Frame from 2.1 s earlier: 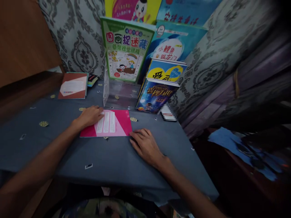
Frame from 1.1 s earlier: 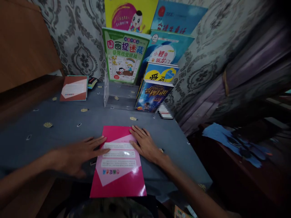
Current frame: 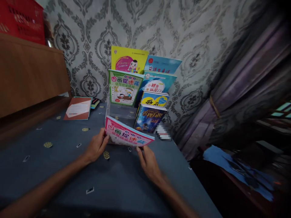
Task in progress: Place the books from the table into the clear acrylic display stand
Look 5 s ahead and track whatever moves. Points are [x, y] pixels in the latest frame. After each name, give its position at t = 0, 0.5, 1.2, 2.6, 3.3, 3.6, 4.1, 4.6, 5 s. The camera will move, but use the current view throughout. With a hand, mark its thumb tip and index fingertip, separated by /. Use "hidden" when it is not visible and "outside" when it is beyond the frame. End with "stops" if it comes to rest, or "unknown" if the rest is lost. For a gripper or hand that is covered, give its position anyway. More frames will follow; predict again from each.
pink picture book: [126, 136] [126, 136] [126, 89] stops
left hand: [109, 136]/[107, 137] [107, 137]/[106, 138] [112, 94]/[110, 94] [113, 87]/[112, 82] [113, 82]/[112, 82] [113, 82]/[113, 83] [113, 83]/[113, 84] [112, 85]/[112, 86] [108, 91]/[109, 88]
right hand: [138, 148]/[135, 151] [135, 143]/[133, 142] [138, 98]/[137, 96] [140, 87]/[139, 78] [134, 91]/[133, 84] [132, 92]/[131, 86] [132, 93]/[131, 87] [133, 97]/[131, 90] [125, 111]/[122, 104]

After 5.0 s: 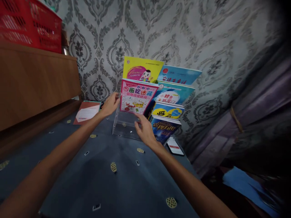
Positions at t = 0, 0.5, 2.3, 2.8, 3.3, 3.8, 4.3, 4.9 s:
brown picture book: [87, 113] [88, 113] [90, 114] [88, 129] [97, 157] [113, 178] stops
left hand: [117, 100]/[119, 96] [95, 121]/[87, 114] [88, 118]/[79, 115] [82, 132]/[80, 125] [86, 167]/[84, 149] [100, 172]/[104, 162] [105, 156]/[108, 148] [107, 156]/[109, 148]
right hand: [135, 123]/[132, 114] [126, 153]/[122, 149] [128, 156]/[122, 154] [127, 157]/[121, 155] [126, 158]/[120, 155] [117, 166]/[113, 161] [108, 157]/[106, 148] [122, 160]/[123, 149]

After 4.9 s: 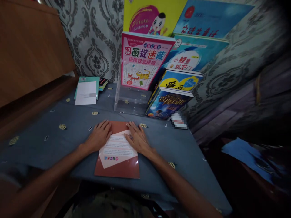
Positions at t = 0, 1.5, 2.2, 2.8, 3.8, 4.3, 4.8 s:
brown picture book: [118, 148] [117, 146] [115, 163] [122, 144] [121, 142] [118, 142] [104, 143]
left hand: [111, 131]/[112, 124] [111, 131]/[114, 127] [85, 202]/[106, 161] [106, 161]/[115, 141] [113, 123]/[116, 120] [112, 122]/[116, 119] [125, 133]/[123, 131]
right hand: [126, 134]/[127, 124] [130, 179]/[127, 158] [137, 189]/[126, 178] [134, 175]/[132, 154] [123, 129]/[123, 122] [133, 130]/[132, 123] [136, 124]/[131, 124]

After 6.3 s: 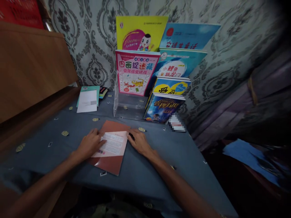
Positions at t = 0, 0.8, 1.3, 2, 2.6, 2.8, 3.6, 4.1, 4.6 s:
brown picture book: [110, 145] [120, 138] [121, 137] [121, 138] [119, 138] [119, 138] [119, 169] [119, 172] [129, 153]
left hand: [103, 139]/[103, 135] [113, 134]/[113, 129] [128, 164]/[127, 159] [124, 158]/[125, 156] [101, 156]/[107, 153] [100, 151]/[108, 149] [91, 172]/[112, 153] [99, 172]/[112, 155] unknown
right hand: [127, 134]/[125, 133] [132, 151]/[129, 142] [137, 157]/[131, 151] [137, 158]/[132, 158] [127, 166]/[122, 159] [123, 171]/[117, 159] [131, 184]/[126, 159] [143, 184]/[134, 169] [147, 173]/[142, 156]

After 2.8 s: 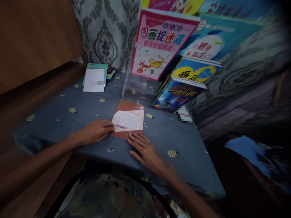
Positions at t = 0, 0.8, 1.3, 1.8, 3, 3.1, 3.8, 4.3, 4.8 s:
brown picture book: [128, 120] [126, 147] [129, 150] [143, 134] [173, 19] [169, 23] [159, 43] stops
left hand: [109, 130]/[116, 129] [100, 147]/[120, 133] [108, 147]/[121, 134] unknown
right hand: [130, 149]/[125, 139] [137, 160]/[134, 139] [150, 162]/[144, 149] [158, 153]/[154, 137] [191, 27]/[188, 23] [185, 32]/[183, 29] [176, 52]/[183, 29] [164, 55]/[170, 38] [161, 57]/[165, 43]

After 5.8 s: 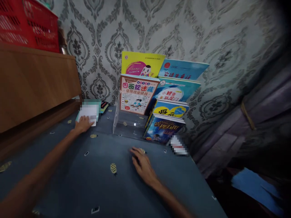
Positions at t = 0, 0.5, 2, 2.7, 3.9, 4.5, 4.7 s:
thin white booklet: [87, 116] [87, 115] [115, 176] [116, 176] [116, 172] [119, 191] [120, 205]
left hand: [93, 121]/[89, 117] [97, 123]/[87, 119] [118, 164]/[118, 154] [116, 156]/[121, 152] [110, 159]/[116, 153] [108, 182]/[115, 169] outside/[112, 190]
right hand: [133, 158]/[129, 151] [132, 162]/[127, 157] [127, 162]/[121, 155] [132, 164]/[129, 154] [101, 197]/[97, 185] outside outside

